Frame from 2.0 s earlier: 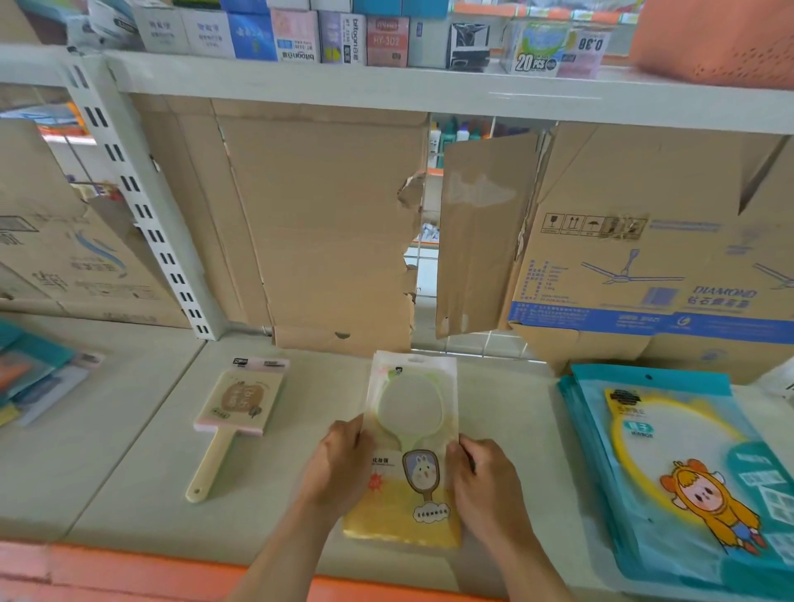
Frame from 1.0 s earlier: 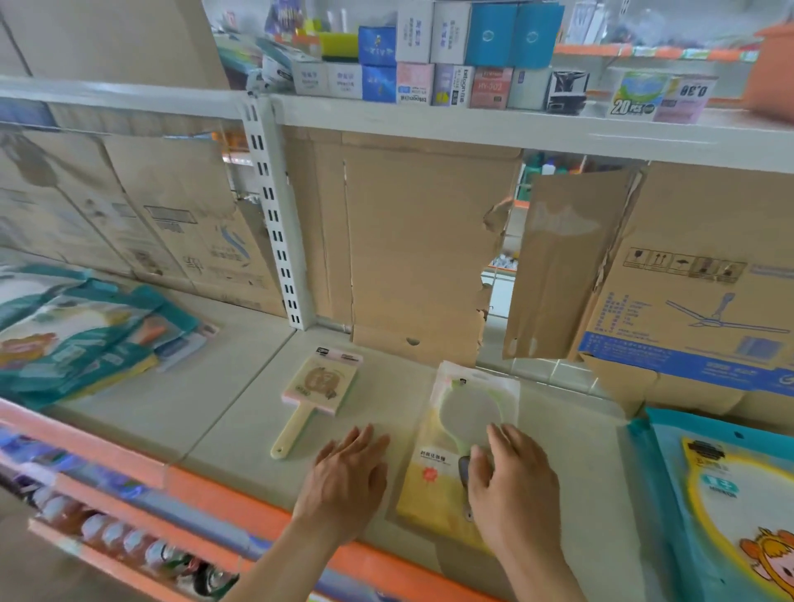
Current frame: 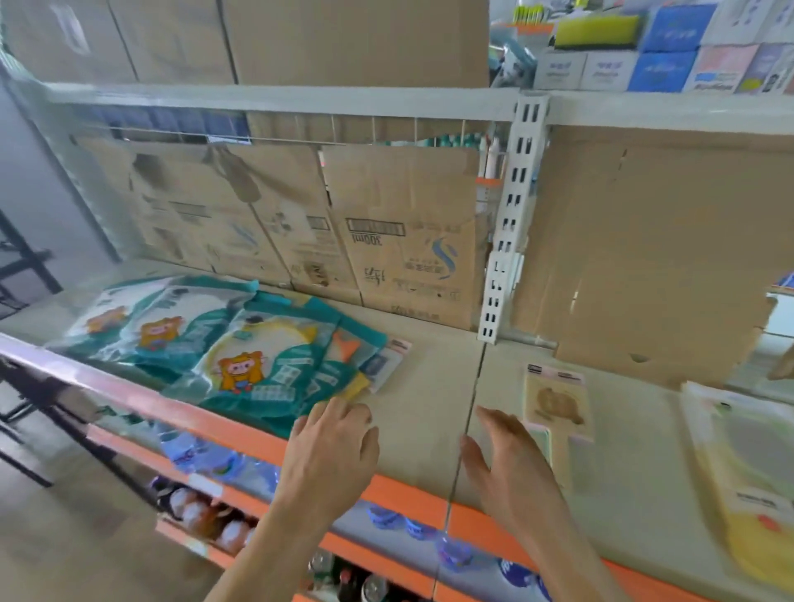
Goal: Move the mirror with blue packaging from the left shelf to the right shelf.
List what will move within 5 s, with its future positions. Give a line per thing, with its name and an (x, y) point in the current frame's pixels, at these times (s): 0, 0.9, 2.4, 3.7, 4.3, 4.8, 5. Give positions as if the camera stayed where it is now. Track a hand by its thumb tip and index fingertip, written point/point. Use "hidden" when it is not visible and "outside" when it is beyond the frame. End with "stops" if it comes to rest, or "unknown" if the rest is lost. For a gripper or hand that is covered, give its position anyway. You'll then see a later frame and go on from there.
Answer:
yellow round mirror in teal packet: (258, 362) (258, 362) (261, 357) (319, 385) (430, 430) (537, 464) (574, 479)
left hand: (371, 429)/(364, 435) (277, 338)/(268, 318) (226, 313)/(237, 328) (278, 328)/(276, 346) (379, 359)/(389, 375) (470, 384)/(483, 394) (504, 388)/(516, 399)
right hand: (463, 432)/(478, 401) (316, 330)/(337, 312) (320, 315)/(317, 320) (383, 368)/(366, 375) (505, 415)/(487, 416) (618, 449)/(600, 455) (664, 467)/(644, 476)

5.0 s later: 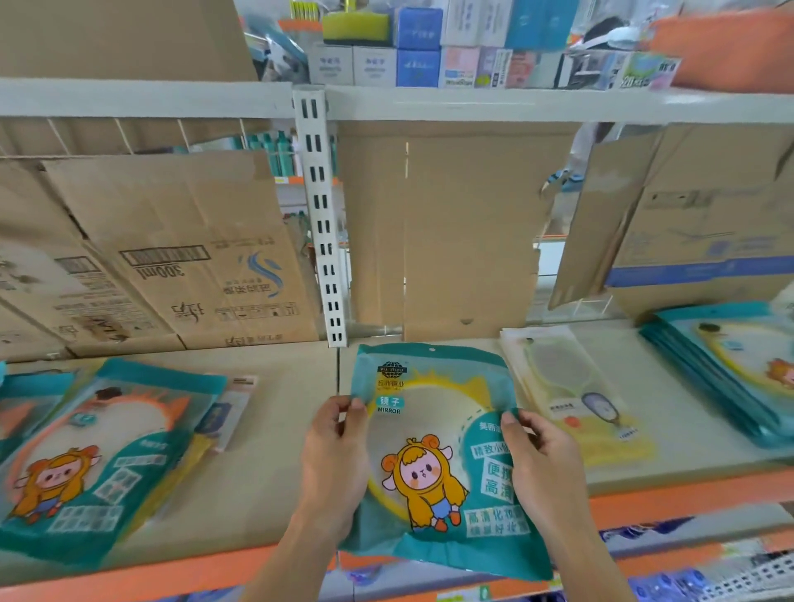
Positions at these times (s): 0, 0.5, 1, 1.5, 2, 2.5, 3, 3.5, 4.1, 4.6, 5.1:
yellow round mirror in teal packet: (440, 457) (512, 438) (603, 411) (654, 387) (697, 384) (749, 371) (745, 377) (737, 383) (737, 378) (737, 376) (747, 370)
left hand: (359, 396)/(373, 402) (441, 375)/(455, 379) (544, 348)/(559, 356) (605, 326)/(619, 333) (654, 320)/(670, 329) (727, 318)/(740, 323) (743, 332)/(753, 341) (744, 343)/(744, 352) (757, 349)/(736, 362) (755, 350)/(723, 365) (719, 365)/(676, 350)
right hand: (501, 415)/(490, 430) (583, 398)/(570, 410) (682, 370)/(670, 380) (741, 343)/(727, 356) (789, 336)/(774, 346) outside outside outside/(792, 325) outside/(788, 341) outside (775, 350)/(752, 326)

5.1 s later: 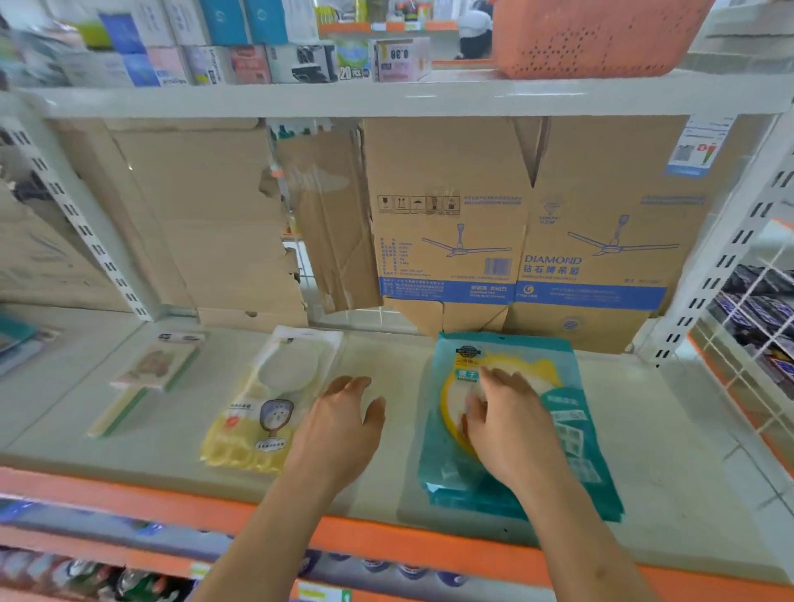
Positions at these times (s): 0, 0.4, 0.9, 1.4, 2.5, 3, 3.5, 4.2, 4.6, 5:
left hand: (379, 393)/(368, 371) (266, 404)/(268, 397) (174, 399)/(179, 375) (99, 408)/(116, 384) outside/(8, 351) outside outside outside outside outside
right hand: (470, 391)/(479, 361) (358, 388)/(369, 358) (232, 395)/(253, 373) (147, 399)/(180, 367) (31, 329)/(60, 318) (3, 326)/(32, 319) outside outside outside outside

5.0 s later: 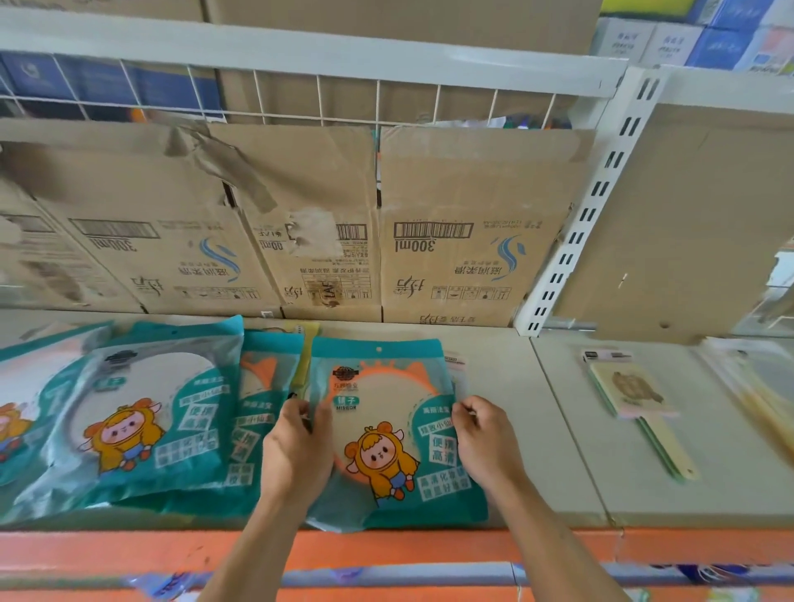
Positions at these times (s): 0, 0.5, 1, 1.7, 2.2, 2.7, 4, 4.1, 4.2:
orange round mirror in teal packet: (390, 432) (388, 432) (436, 429) (628, 417) (761, 442) outside outside outside outside
left hand: (323, 396)/(318, 410) (319, 392)/(324, 407) (362, 383)/(367, 391) (543, 372)/(548, 379) (661, 395)/(664, 402) (760, 401)/(763, 405) outside outside outside
right hand: (453, 403)/(448, 419) (451, 400)/(447, 414) (499, 396)/(488, 410) (684, 384)/(670, 393) outside outside outside outside outside

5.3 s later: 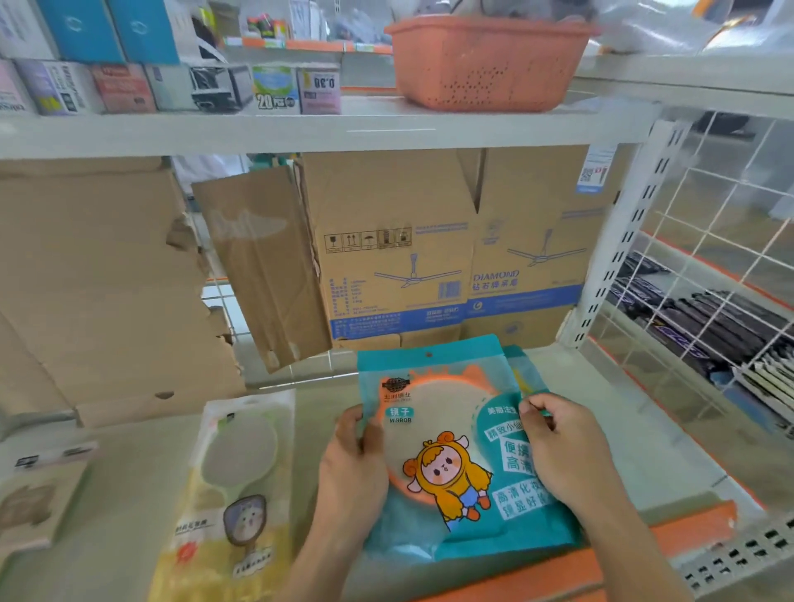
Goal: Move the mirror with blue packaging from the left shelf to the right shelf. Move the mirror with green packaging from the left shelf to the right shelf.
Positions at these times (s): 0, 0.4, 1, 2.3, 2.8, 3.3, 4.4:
orange round mirror in teal packet: (457, 447) (498, 440) (498, 439) (492, 439) (486, 422) stops
left hand: (373, 413)/(374, 404) (441, 402)/(429, 392) (452, 409)/(457, 413) (444, 417)/(437, 420) (404, 440)/(387, 424) (260, 490)/(265, 474) outside
right hand: (521, 399)/(510, 404) (564, 393)/(556, 405) (557, 394)/(551, 400) (538, 401)/(543, 392) (502, 382)/(498, 343) (378, 429)/(376, 393) outside/(52, 548)

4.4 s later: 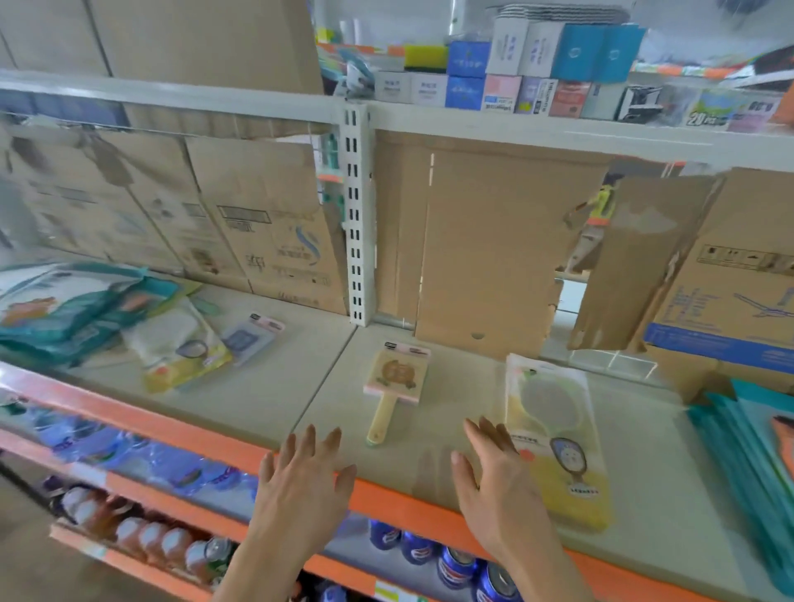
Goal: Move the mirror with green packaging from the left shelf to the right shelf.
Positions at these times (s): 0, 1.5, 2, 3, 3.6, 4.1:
green hand mirror in yellow packet: (176, 344) (176, 344) (176, 344) (156, 349) (122, 329) (124, 333)
left hand: (354, 455)/(338, 414) (207, 339)/(209, 327) (157, 330)/(150, 332) (123, 309)/(129, 315) (97, 280)/(110, 282) (91, 276)/(118, 279)
right hand: (457, 443)/(467, 404) (251, 323)/(261, 311) (203, 308)/(213, 304) (186, 313)/(175, 327) (157, 303)/(143, 317) (162, 310)/(150, 326)

